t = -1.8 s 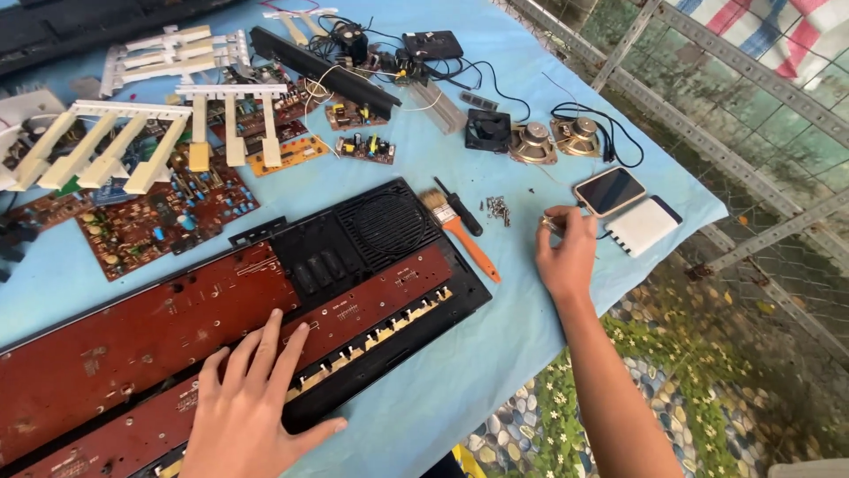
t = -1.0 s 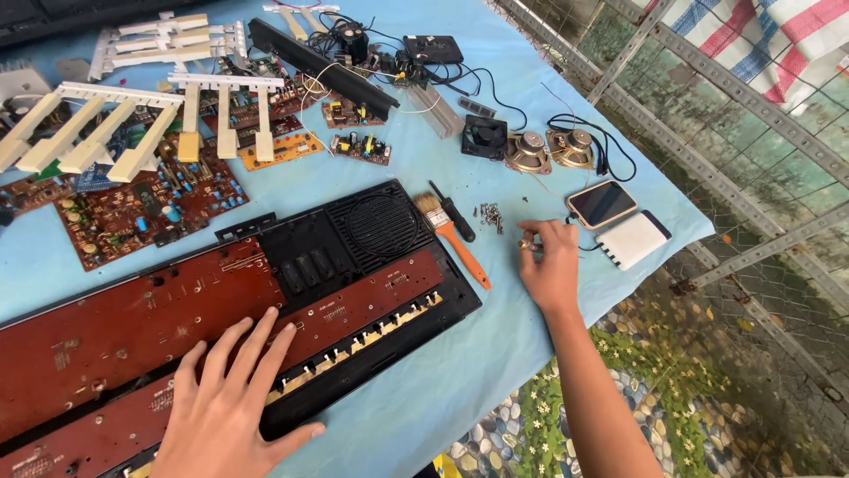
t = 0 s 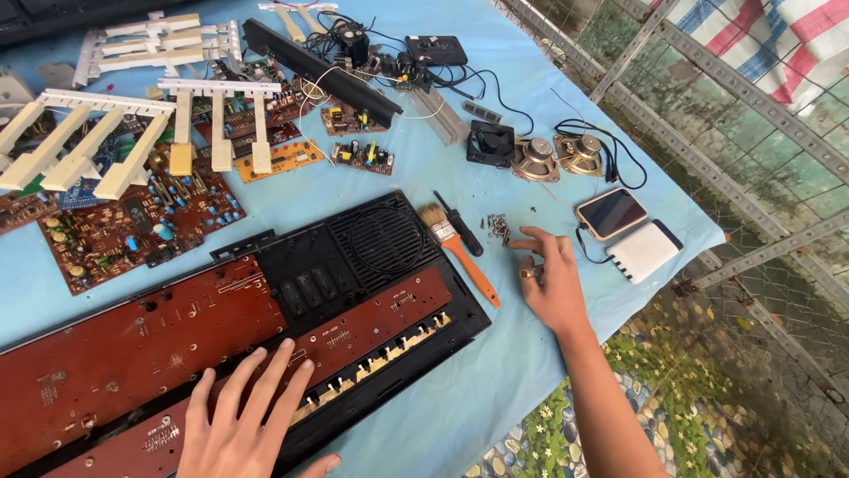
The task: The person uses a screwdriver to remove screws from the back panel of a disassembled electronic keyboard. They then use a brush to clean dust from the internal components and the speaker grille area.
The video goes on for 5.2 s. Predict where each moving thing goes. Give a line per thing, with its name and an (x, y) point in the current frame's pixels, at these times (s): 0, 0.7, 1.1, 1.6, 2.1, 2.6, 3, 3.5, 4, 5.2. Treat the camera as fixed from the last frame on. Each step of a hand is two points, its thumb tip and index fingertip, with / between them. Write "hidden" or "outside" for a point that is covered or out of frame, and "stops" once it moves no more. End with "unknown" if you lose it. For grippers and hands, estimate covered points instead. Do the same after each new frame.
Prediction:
clear tester screwdriver with brass cap: (532, 274) (541, 247) (511, 239) (516, 252) (299, 372) (345, 296) (356, 299) (346, 300) (343, 296) (366, 284)
left hand: (346, 455)/(310, 357) (344, 450)/(313, 359) (343, 451)/(314, 365) (344, 459)/(316, 365) outside/(353, 421) (333, 457)/(299, 378) (338, 453)/(299, 369) (339, 451)/(297, 368) (338, 450)/(297, 367) (337, 455)/(299, 374)
right hand: (532, 269)/(520, 233) (542, 247)/(525, 228) (509, 242)/(501, 235) (480, 243)/(480, 259) (269, 386)/(258, 352) (328, 316)/(333, 306) (343, 318)/(360, 316) (342, 317)/(359, 315) (348, 313)/(357, 312) (360, 276)/(361, 272)

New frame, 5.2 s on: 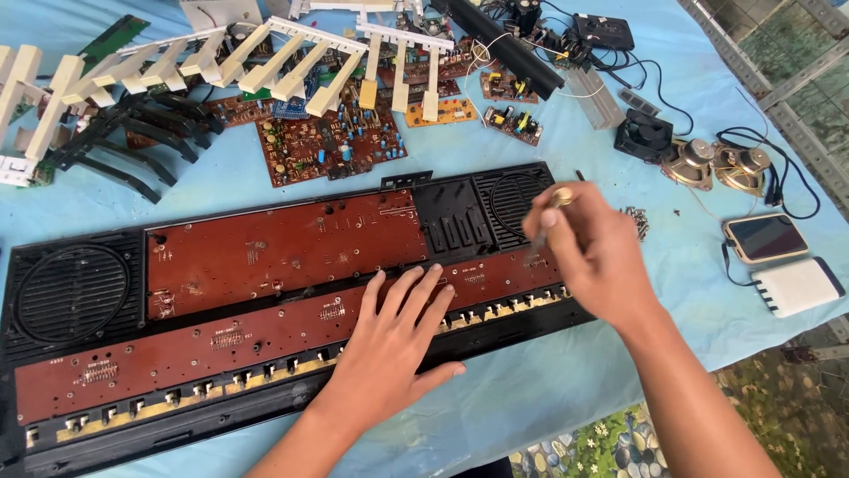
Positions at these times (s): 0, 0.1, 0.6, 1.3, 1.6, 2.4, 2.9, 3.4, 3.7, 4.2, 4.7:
clear tester screwdriver with brass cap: (548, 220) (540, 244) (536, 228) (508, 227) (504, 229) (508, 254) (516, 260) (544, 238) (519, 230) (477, 260) (470, 259)
right hand: (549, 211)/(541, 210) (523, 244)/(515, 238) (534, 226)/(532, 218) (498, 222)/(512, 208) (496, 231)/(500, 210) (507, 269)/(547, 248) (540, 265)/(537, 258) (525, 254)/(533, 249) (518, 238)/(512, 241) (487, 262)/(495, 262) (486, 257)/(493, 250)

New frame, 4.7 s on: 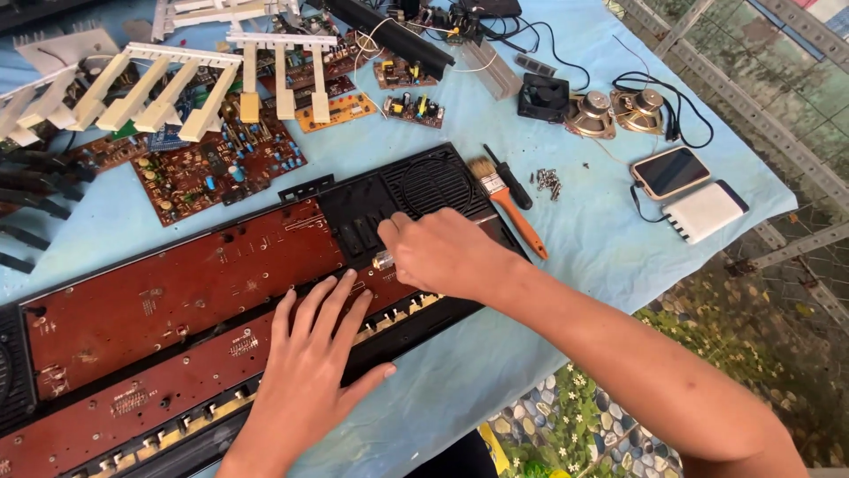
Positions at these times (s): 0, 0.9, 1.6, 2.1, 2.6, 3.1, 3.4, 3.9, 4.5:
clear tester screwdriver with brass cap: (387, 259) (400, 267) (596, 171) (549, 180) (506, 190) (447, 226) (439, 219) (437, 225) (446, 247)
right hand: (404, 253)/(408, 245) (416, 262)/(417, 257) (567, 175)/(572, 177) (542, 186)/(552, 187) (484, 197)/(491, 205) (429, 239)/(441, 247) (429, 238)/(454, 228) (426, 243)/(444, 240) (439, 242)/(431, 236)

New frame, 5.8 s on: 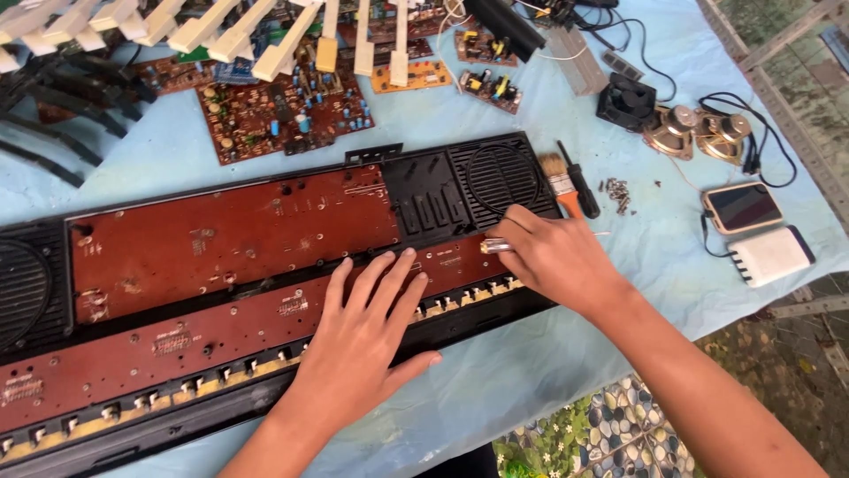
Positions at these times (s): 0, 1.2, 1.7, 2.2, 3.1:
clear tester screwdriver with brass cap: (499, 246) (674, 204) (661, 192) (650, 179) (650, 179)
black-handled screwdriver: (581, 186) (581, 186) (581, 186) (581, 186) (605, 162)
right hand: (506, 243)/(504, 238) (666, 197)/(687, 196) (680, 194)/(664, 206) (633, 210)/(623, 189) (611, 194)/(620, 184)

